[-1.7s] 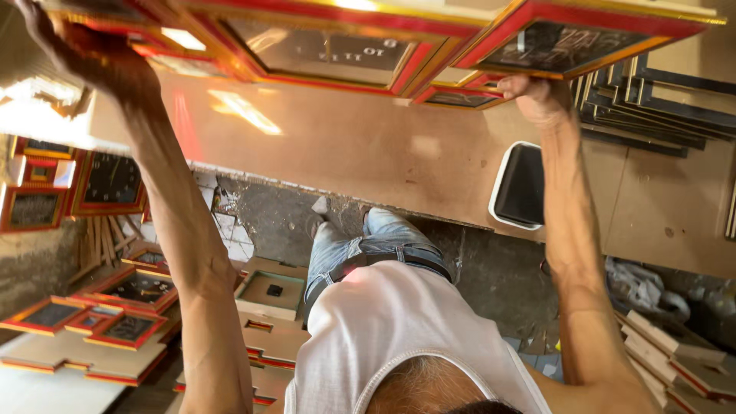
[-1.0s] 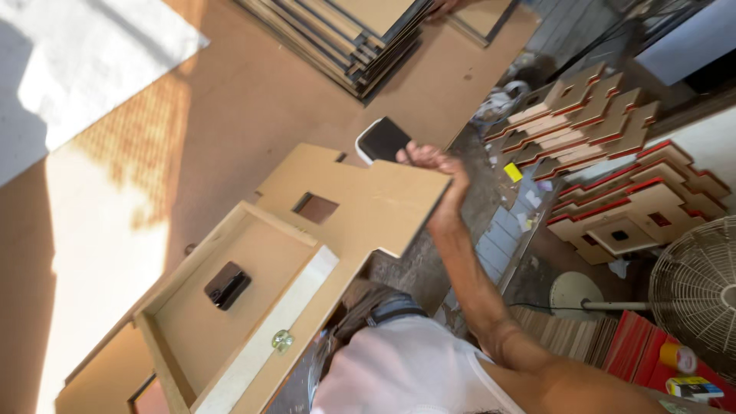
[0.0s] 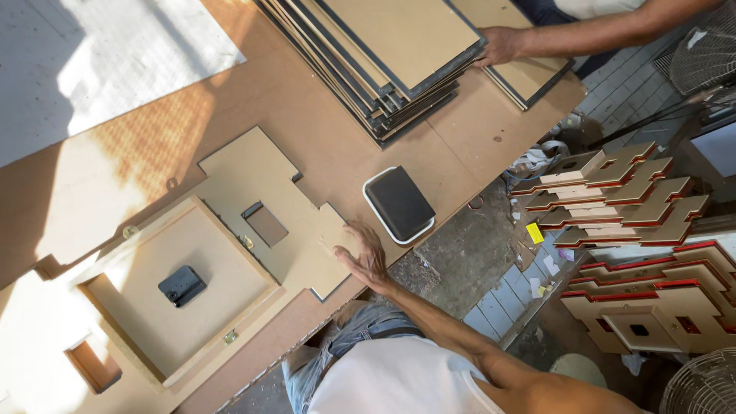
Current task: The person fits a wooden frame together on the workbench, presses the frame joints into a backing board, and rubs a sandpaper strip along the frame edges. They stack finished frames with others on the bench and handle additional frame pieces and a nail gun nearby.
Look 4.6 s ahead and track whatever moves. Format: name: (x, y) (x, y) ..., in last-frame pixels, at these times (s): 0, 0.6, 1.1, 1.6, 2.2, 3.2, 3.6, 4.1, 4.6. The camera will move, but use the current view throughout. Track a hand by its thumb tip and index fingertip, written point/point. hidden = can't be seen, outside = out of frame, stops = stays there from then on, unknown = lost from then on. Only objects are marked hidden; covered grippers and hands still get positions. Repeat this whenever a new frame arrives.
tan paper strip: hidden hidden hidden outside (349, 267) (366, 225) (360, 226) (375, 229) (368, 213)
left hand: (128, 380)/(118, 384) outside unknown
right hand: (336, 249)/(346, 225) (275, 240)/(274, 215) (258, 233)/(259, 210) (275, 308)/(268, 278) (356, 277)/(361, 253) (403, 234)/(427, 189) (389, 248)/(413, 187) (374, 239)/(378, 215) (382, 221)/(385, 214)

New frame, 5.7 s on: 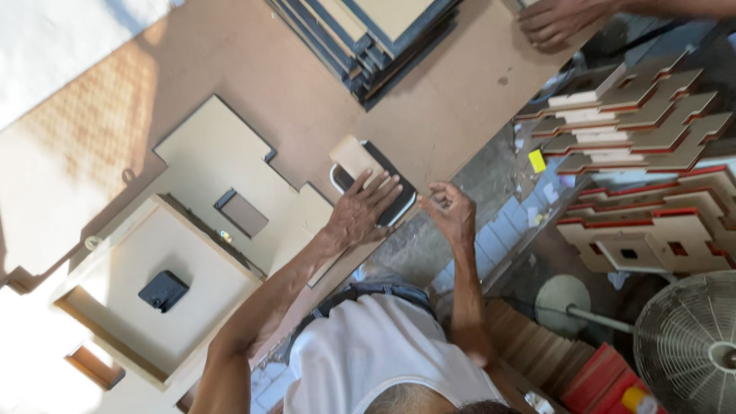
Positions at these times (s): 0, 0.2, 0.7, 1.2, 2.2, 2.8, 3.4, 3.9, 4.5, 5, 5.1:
tan paper strip: (359, 164) (365, 167) (361, 160) (360, 167) (367, 164) (416, 214) (422, 212) (383, 230) (250, 303) (244, 303) (242, 303)
left hand: (391, 232)/(400, 184) (386, 231)/(379, 160) (386, 215)/(377, 148) (386, 219)/(374, 155) (400, 225)/(391, 160) (407, 220)/(390, 164) (410, 188)/(381, 155) (411, 260)/(408, 210) (203, 340)/(197, 347) (196, 343)/(189, 355) (194, 346)/(186, 353)
right hand: (420, 197)/(430, 186) (401, 193)/(410, 178) (380, 207)/(389, 177) (380, 223)/(386, 187) (395, 193)/(402, 193) (456, 252)/(459, 250) (465, 242)/(465, 238) (422, 271)/(428, 264) (296, 255)/(298, 246) (292, 249)/(296, 240) (291, 249)/(296, 240)

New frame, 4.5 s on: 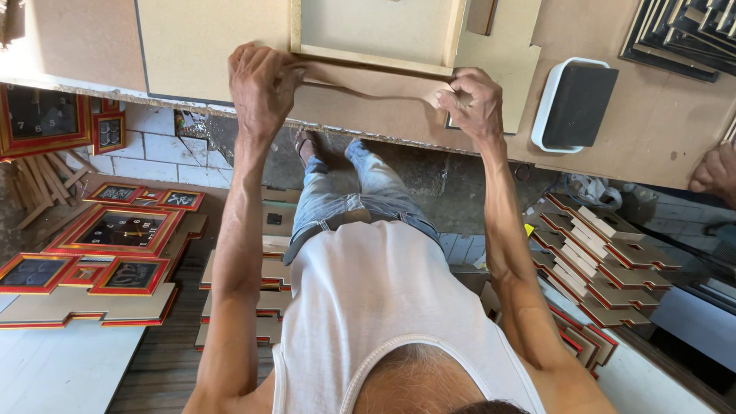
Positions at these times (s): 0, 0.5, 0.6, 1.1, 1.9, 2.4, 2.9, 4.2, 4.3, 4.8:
tan paper strip: (368, 85) (373, 73) (372, 71) (371, 71) (377, 73) (379, 72) (386, 76) (377, 59) stops
left hand: (303, 64)/(290, 63) (296, 58)/(284, 59) (291, 58)/(284, 55) (294, 57)/(288, 56) (296, 61)/(286, 60) (306, 61)/(287, 37) (278, 54)/(286, 39) (287, 45)/(295, 16) (313, 58)/(316, 17) (306, 39)/(317, 16)
right hand: (440, 95)/(449, 90) (441, 86)/(451, 85) (440, 85)/(451, 85) (443, 80)/(452, 81) (444, 82)/(453, 84) (444, 85)/(477, 64) (421, 69)/(425, 67) (420, 63)/(421, 58) (412, 66)/(420, 57) (433, 62)/(423, 52)

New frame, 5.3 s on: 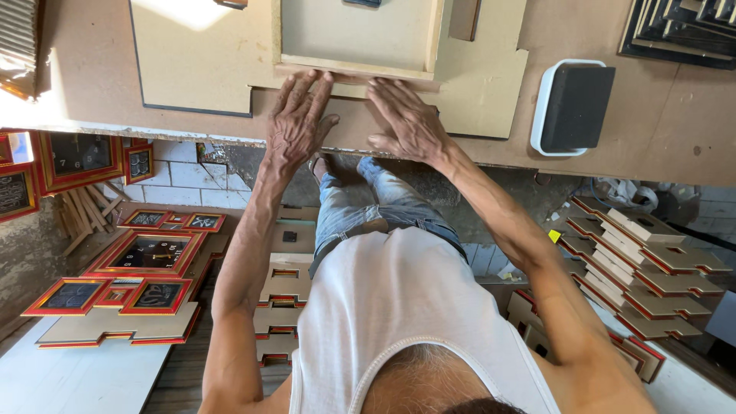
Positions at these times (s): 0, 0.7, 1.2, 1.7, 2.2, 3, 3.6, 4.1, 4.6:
red and gold wall clock frame with wooden back: (354, 29) (354, 29) (354, 29) (354, 29) (354, 29) (354, 29) outside outside (359, 2)
left hand: (335, 115)/(326, 73) (369, 119)/(364, 86) (403, 86)/(408, 64) (425, 77)/(417, 56) (421, 84)/(422, 76) (426, 78)/(424, 79) (341, 57)/(327, 10) (321, 71)/(270, 27) (322, 61)/(265, 12)
right hand: (369, 136)/(371, 86) (425, 137)/(433, 99) (415, 121)/(421, 97) (457, 80)/(467, 60) (525, 100)/(554, 65) outside (405, 89)/(433, 49) (411, 83)/(437, 46) (406, 82)/(432, 53)

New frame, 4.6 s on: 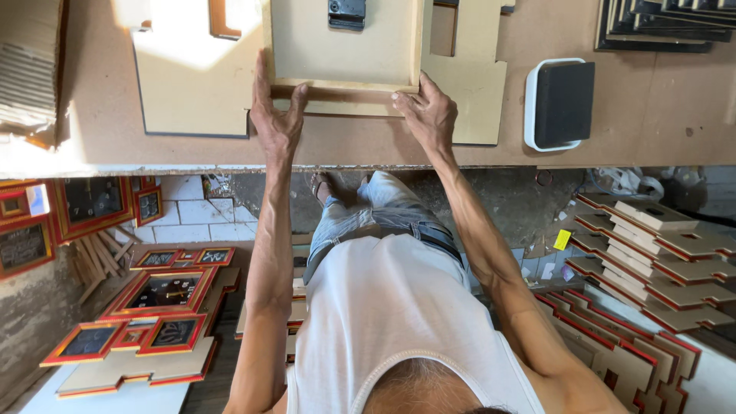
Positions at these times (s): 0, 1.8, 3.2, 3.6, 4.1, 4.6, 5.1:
red and gold wall clock frame with wooden back: (344, 32) outside stops
tan paper strip: hidden hidden (507, 161) (496, 131) (539, 86) stops
left hand: (315, 89)/(259, 51) outside (504, 156)/(495, 133) (499, 147)/(497, 120) (544, 68)/(562, 26) (528, 161)/(557, 116) (517, 165)/(556, 131)
right hand: (396, 100)/(417, 71) (389, 142)/(397, 117) (503, 170)/(527, 155) (500, 151)/(501, 145) (540, 113)/(550, 110) (539, 132)/(556, 129) (554, 146)/(568, 141)

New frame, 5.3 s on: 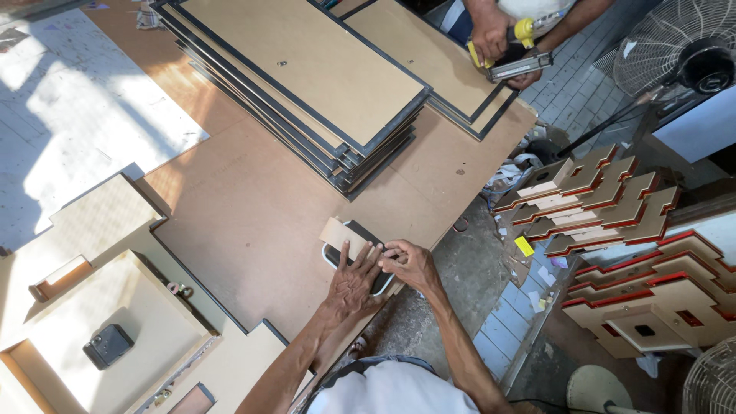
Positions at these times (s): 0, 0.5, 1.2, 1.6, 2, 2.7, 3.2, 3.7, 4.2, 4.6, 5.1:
tan paper strip: (347, 240) (347, 241) (354, 242) (358, 250) (350, 251) (377, 261) (405, 286) (388, 300) outside outside (216, 399)
left hand: (387, 303)/(385, 257) (371, 294)/(360, 234) (379, 309)/(367, 243) (379, 301)/(351, 235) (389, 302)/(370, 250) (389, 294)/(373, 247) (384, 305)/(374, 247) (406, 341)/(411, 307) outside outside (222, 411)/(183, 397)
right hand: (382, 262)/(388, 245) (361, 287)/(369, 254) (376, 265)/(382, 251) (373, 266)/(385, 252) (378, 269)/(387, 268) (421, 298)/(425, 298) (453, 320)/(454, 322) (430, 331)/(438, 325) outside/(316, 404) (268, 361)/(272, 353) (259, 365)/(260, 354)

